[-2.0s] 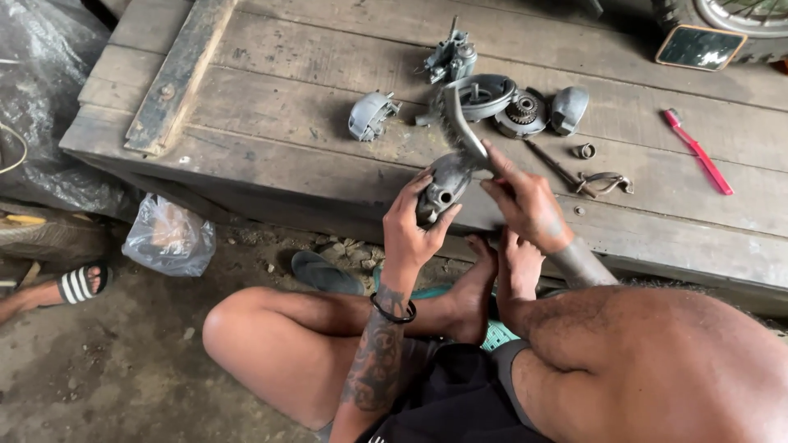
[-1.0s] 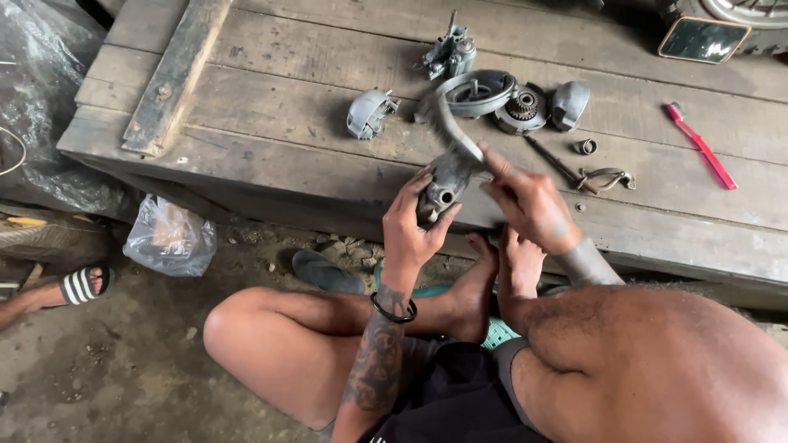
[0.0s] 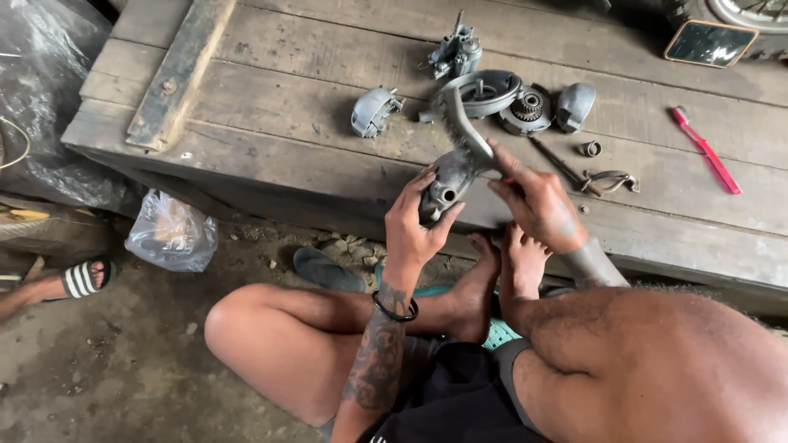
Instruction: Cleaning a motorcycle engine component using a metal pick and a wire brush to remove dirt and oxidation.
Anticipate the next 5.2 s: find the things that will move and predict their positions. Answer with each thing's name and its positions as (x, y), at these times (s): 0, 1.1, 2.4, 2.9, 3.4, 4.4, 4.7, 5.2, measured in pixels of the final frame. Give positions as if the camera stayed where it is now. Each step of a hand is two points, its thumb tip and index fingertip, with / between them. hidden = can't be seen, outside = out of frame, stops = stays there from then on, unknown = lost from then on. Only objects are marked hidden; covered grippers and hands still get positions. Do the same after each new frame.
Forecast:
curved wire brush: (467, 132) (466, 126) (468, 127) (485, 126) (470, 131) (466, 130) (467, 127) (472, 122)
right hand: (492, 189)/(489, 143) (488, 178)/(487, 134) (490, 178)/(488, 138) (496, 177)/(498, 135) (489, 184)/(489, 136) (489, 184)/(484, 139) (494, 182)/(490, 137) (498, 174)/(493, 133)

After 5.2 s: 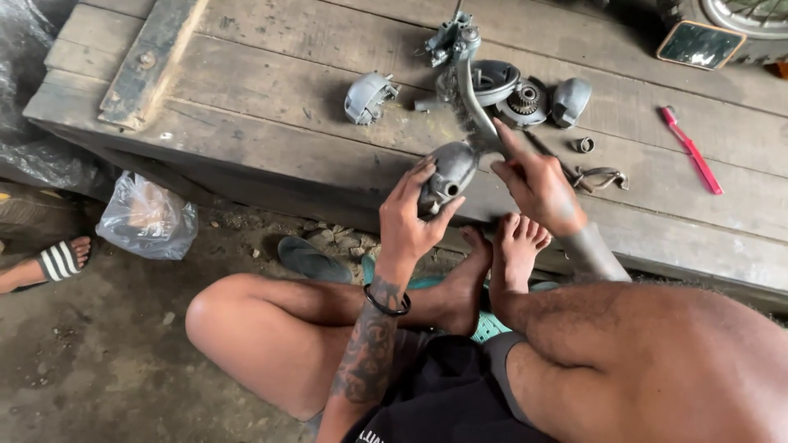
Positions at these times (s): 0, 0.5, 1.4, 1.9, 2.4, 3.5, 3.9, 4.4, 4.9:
round gray metal cover with spout: (448, 177) (450, 177) (446, 181) (445, 181) (446, 184) (449, 180) (450, 190) (462, 201) (459, 208)
curved wire brush: (475, 113) (473, 120) (450, 142) (446, 140) (451, 139) (537, 114) (527, 136) (531, 139) (533, 140)
left hand: (466, 199)/(435, 168) (466, 198)/(436, 167) (465, 197)/(435, 166) (467, 200)/(436, 168) (467, 200)/(438, 168) (458, 199)/(436, 166) (461, 219)/(445, 185) (450, 256)/(460, 222) (455, 263)/(457, 233)
right hand: (500, 168)/(496, 126) (498, 170)/(493, 127) (486, 196)/(476, 155) (481, 193)/(470, 150) (485, 196)/(475, 149) (540, 166)/(548, 123) (534, 182)/(539, 146) (536, 183)/(540, 148) (539, 183)/(546, 147)

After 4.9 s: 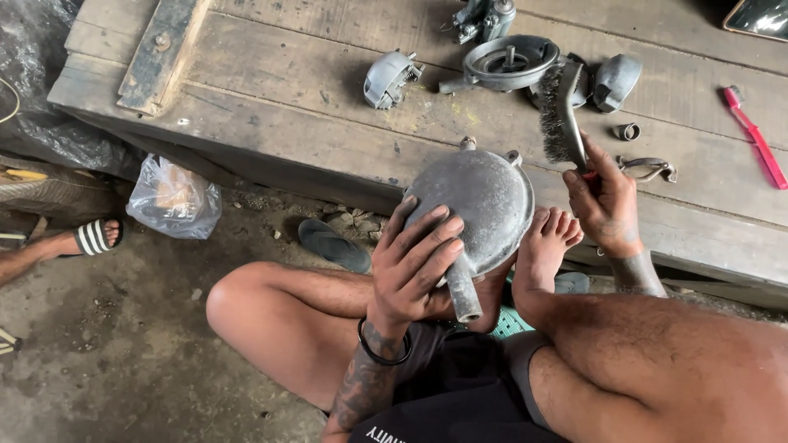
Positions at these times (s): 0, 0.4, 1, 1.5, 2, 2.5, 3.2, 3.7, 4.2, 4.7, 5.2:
round gray metal cover with spout: (470, 213) (469, 214) (469, 212) (446, 178) (441, 160) (439, 159) (432, 156) stops
curved wire brush: (566, 124) (565, 126) (562, 128) (563, 127) (558, 128) (485, 167) (452, 150) (451, 150) (448, 149) (454, 142) (457, 136)
left hand: (464, 274)/(468, 241) (460, 267)/(461, 235) (462, 264)/(465, 233) (468, 222)/(472, 195) (466, 198)/(475, 177) (449, 197)/(412, 141) (445, 196)/(411, 143) (444, 195)/(408, 142) stops
right hand: (570, 173)/(581, 133) (570, 174)/(581, 134) (568, 175)/(578, 135) (569, 174)/(579, 133) (566, 175)/(575, 137) (518, 208)/(506, 169) (483, 189)/(468, 148) (478, 190)/(465, 149) (479, 192)/(467, 149) (481, 190)/(473, 147) (480, 187)/(476, 142)

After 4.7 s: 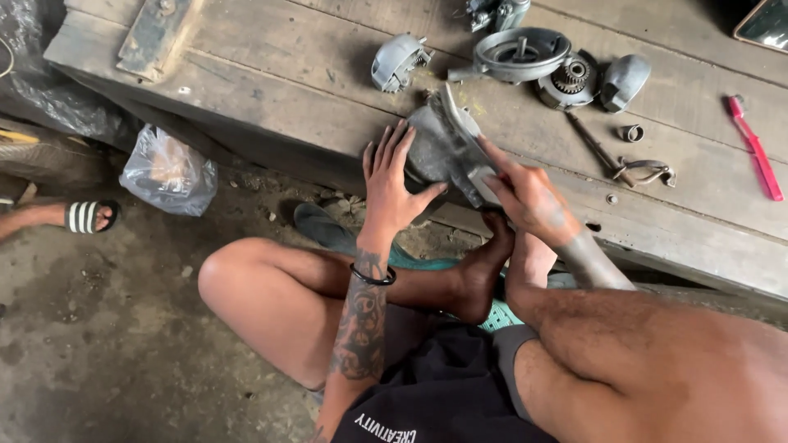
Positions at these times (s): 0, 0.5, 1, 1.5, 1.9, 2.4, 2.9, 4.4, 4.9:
curved wire brush: (465, 133) (469, 126) (461, 121) (455, 114) (428, 128) (433, 96) (414, 113) (508, 90) (505, 92)
left hand: (449, 186)/(415, 129) (449, 187)/(415, 127) (448, 186)/(415, 127) (448, 185)/(414, 127) (448, 184)/(407, 129) (448, 185)/(409, 130) (446, 185)/(408, 128) (486, 207)/(457, 159) (461, 198)/(422, 138)
right hand: (489, 183)/(484, 139) (488, 181)/(487, 134) (479, 172)/(478, 124) (474, 166)/(471, 120) (457, 176)/(445, 142) (471, 155)/(469, 150) (447, 162)/(430, 126) (511, 136)/(522, 98) (519, 132)/(516, 115)

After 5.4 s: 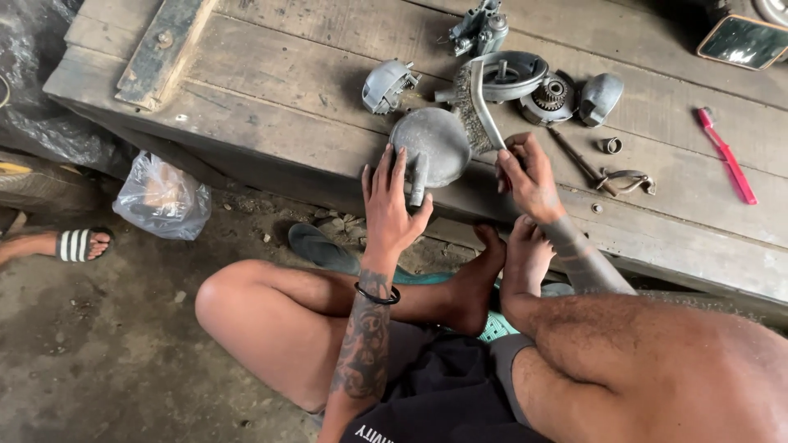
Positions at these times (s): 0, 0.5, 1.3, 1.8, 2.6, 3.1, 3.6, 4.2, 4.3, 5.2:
curved wire brush: (484, 114) (465, 145) (456, 153) (444, 167) (442, 168) (451, 158) (467, 144) (456, 151) (449, 166) (454, 160)
right hand: (505, 152)/(502, 145) (487, 173)/(488, 170) (477, 182)/(485, 167) (475, 190)/(479, 175) (475, 190)/(479, 177) (480, 182)/(485, 170) (481, 174)/(491, 160) (477, 178)/(486, 165) (476, 189)/(480, 176) (479, 185)/(487, 172)

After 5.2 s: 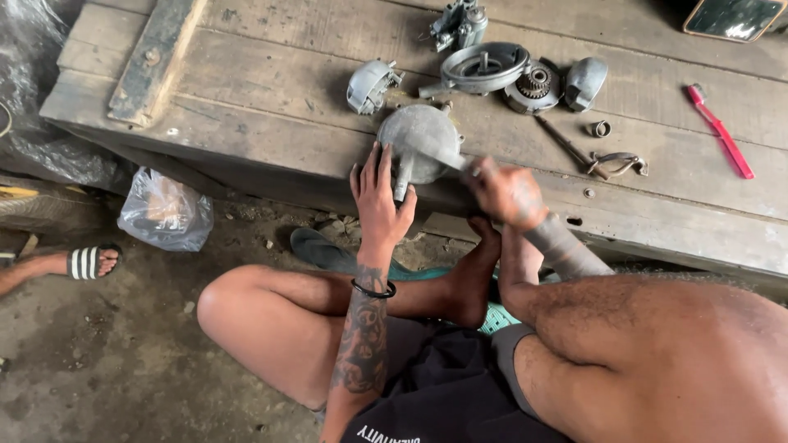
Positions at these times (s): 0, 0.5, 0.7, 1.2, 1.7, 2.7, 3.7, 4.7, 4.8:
curved wire brush: (445, 158) (429, 172) (452, 149) (458, 137) (440, 165) (463, 130) (437, 172) (460, 157) (461, 158)
left hand: (412, 187)/(390, 144) (410, 188)/(390, 144) (410, 189)/(390, 145) (411, 187)/(390, 144) (410, 187)/(390, 144) (405, 194)/(393, 142) (398, 194)/(389, 144) (398, 181)/(392, 168) (398, 179)/(391, 167)
right hand: (471, 181)/(478, 168) (465, 190)/(466, 177) (470, 176)/(476, 160) (473, 170)/(481, 153) (465, 183)/(470, 170) (478, 164)/(487, 151) (466, 187)/(468, 175) (477, 179)/(485, 169) (478, 179)/(487, 172)

